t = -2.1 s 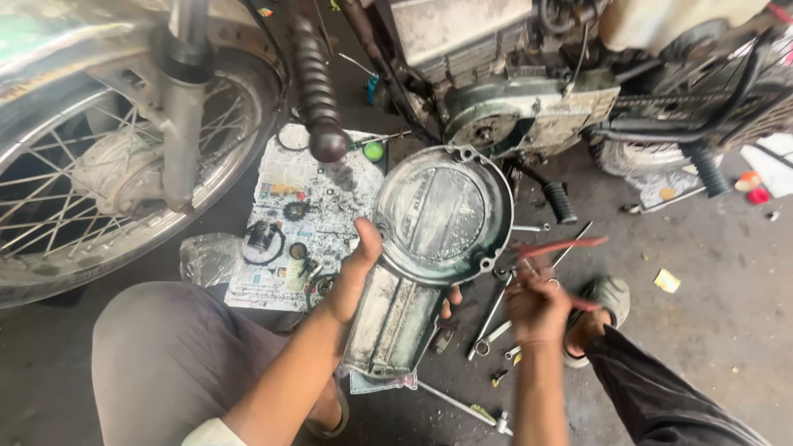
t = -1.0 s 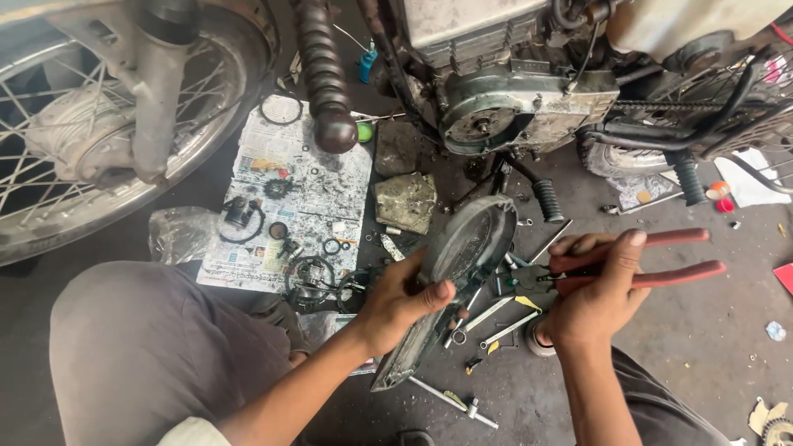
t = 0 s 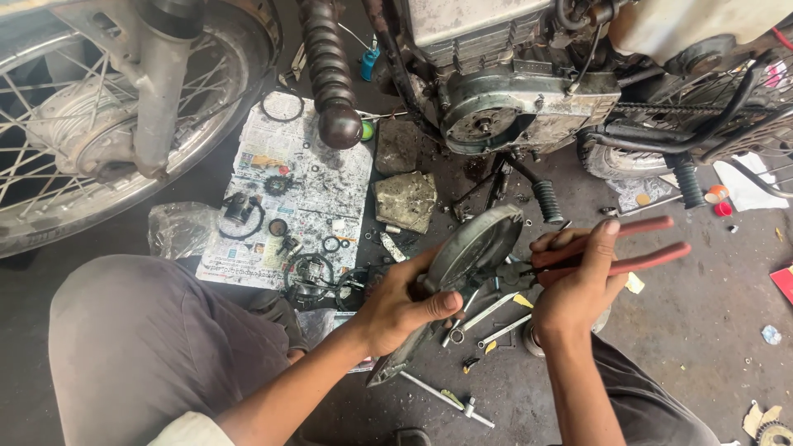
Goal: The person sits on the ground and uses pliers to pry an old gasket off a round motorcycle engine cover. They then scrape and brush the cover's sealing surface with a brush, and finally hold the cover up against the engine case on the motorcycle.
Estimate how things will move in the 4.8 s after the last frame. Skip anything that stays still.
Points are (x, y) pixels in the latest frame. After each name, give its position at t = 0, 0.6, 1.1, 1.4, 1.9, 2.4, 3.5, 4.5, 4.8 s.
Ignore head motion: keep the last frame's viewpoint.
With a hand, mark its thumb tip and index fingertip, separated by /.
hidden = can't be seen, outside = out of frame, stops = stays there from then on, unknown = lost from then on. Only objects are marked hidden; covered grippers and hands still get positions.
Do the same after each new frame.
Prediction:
red-handled pliers: (590, 259) (561, 266) (547, 265) (548, 269) (550, 265) (579, 254) (565, 255) (563, 268) (574, 264)
left hand: (454, 306)/(464, 244) (454, 308)/(469, 241) (459, 306)/(475, 255) (459, 306)/(470, 249) (455, 309)/(472, 253) (456, 306)/(475, 256) (456, 311)/(478, 259) (449, 289)/(465, 251) (446, 278)/(461, 253)
right hand: (617, 224)/(567, 245) (568, 235)/(528, 255) (551, 235)/(520, 255) (554, 244)/(519, 259) (561, 240)/(529, 247) (594, 225)/(551, 243) (577, 224)/(541, 247) (562, 244)/(524, 257) (591, 237)/(541, 249)

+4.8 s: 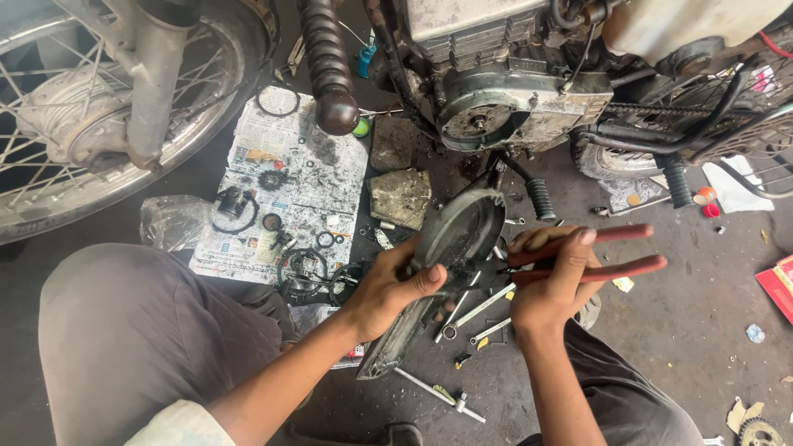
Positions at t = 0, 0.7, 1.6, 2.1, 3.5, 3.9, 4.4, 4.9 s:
metal engine cover: (441, 270) (440, 285) (437, 286) (435, 282) (426, 291) (426, 290) (432, 282) (432, 279)
red-handled pliers: (572, 260) (600, 251) (603, 252) (572, 254) (540, 240) (547, 242) (578, 244) (576, 249)
left hand: (445, 273)/(460, 249) (426, 262)/(447, 274) (419, 271)/(447, 275) (432, 268)/(432, 281) (430, 268)/(456, 262) (421, 265)/(454, 258) (416, 269)/(442, 275) (391, 262)/(459, 264)
right hand: (590, 234)/(540, 245) (643, 230)/(584, 236) (632, 223)/(572, 238) (584, 223)/(538, 245) (557, 206)/(519, 232) (561, 210)/(519, 238) (603, 206)/(547, 235) (608, 213)/(561, 234)

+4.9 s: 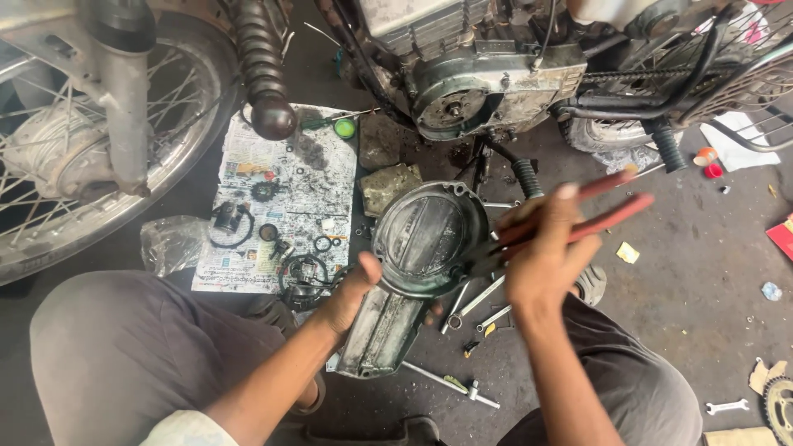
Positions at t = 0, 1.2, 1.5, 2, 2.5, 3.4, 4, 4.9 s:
red-handled pliers: (553, 228) (577, 225) (583, 215) (535, 241) (557, 232) (556, 233) (547, 233) (559, 228)
left hand: (366, 260)/(443, 254) (397, 283)/(442, 266) (397, 276)/(441, 269) (396, 264)/(428, 268) (386, 258)/(432, 256) (384, 261)/(433, 253) (378, 258)/(432, 260) (381, 264)/(427, 252)
right hand: (578, 189)/(538, 215) (611, 185)/(557, 209) (604, 182)/(548, 209) (581, 201)/(536, 225) (597, 200)/(545, 223) (605, 203)/(558, 219) (597, 203)/(555, 221) (600, 193)/(555, 213)

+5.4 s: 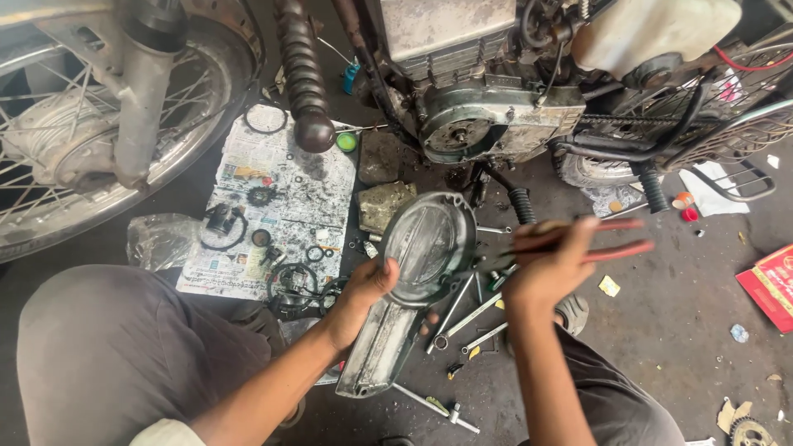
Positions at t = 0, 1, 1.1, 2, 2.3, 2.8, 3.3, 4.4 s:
red-handled pliers: (560, 249) (516, 252) (532, 242) (539, 247) (533, 247) (542, 240) (540, 243) (534, 243)
left hand: (392, 266)/(433, 275) (381, 255)/(436, 262) (379, 253)/(432, 258) (379, 254)/(434, 275) (378, 257)/(435, 270) (380, 255)/(435, 272) (383, 251)/(438, 272) (391, 260)/(442, 276)
right hand: (585, 220)/(539, 240) (558, 218)/(522, 234) (572, 215)/(528, 233) (582, 217)/(543, 235) (585, 218)/(540, 235) (576, 207)/(529, 227) (568, 215)/(530, 235) (559, 209)/(519, 234)

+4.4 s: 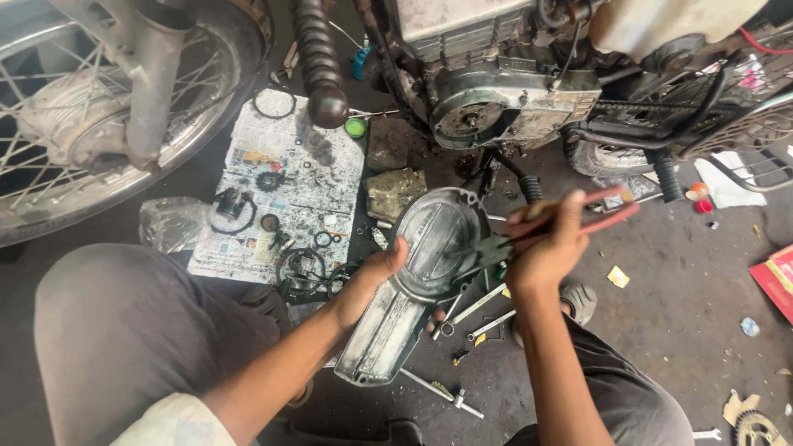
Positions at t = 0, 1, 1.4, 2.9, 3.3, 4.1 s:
metal engine cover: (416, 280) (415, 283) (412, 283) (421, 314) (417, 302) (419, 307)
red-handled pliers: (545, 232) (525, 239) (522, 241) (535, 224) (530, 225) (562, 223)
left hand: (400, 248)/(450, 265) (399, 241)/(446, 267) (397, 246)/(444, 265) (418, 277)/(445, 297) (419, 273)/(441, 289) (420, 267)/(444, 303)
right hand: (571, 197)/(530, 223) (568, 201)/(533, 223) (566, 206)/(523, 226) (532, 192)/(502, 223) (550, 195)/(511, 219) (589, 194)/(547, 220)

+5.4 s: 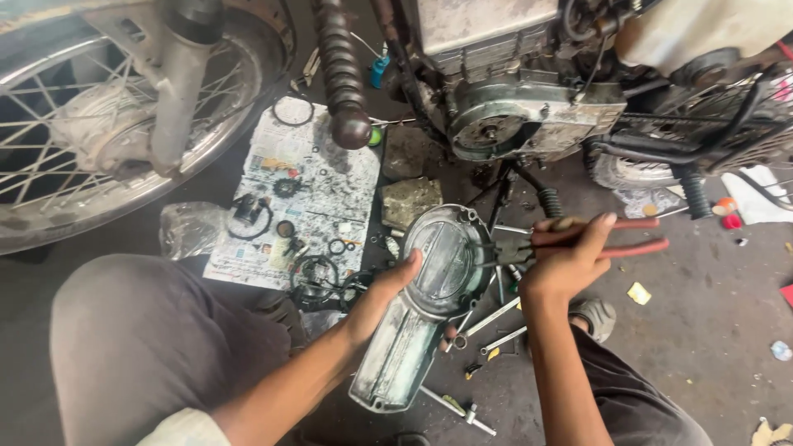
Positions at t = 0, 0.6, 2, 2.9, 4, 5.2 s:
red-handled pliers: (567, 244) (557, 234) (564, 245) (558, 245) (510, 262) (560, 253)
left hand: (411, 257)/(461, 284) (414, 252)/(457, 277) (436, 281)/(443, 283) (455, 292)/(458, 261) (451, 289)/(456, 272) (455, 301)/(456, 250)
right hand: (615, 218)/(565, 232) (589, 199)/(544, 231) (602, 215)/(564, 235) (591, 217)/(545, 240) (516, 235)/(490, 255) (544, 228)/(520, 254)

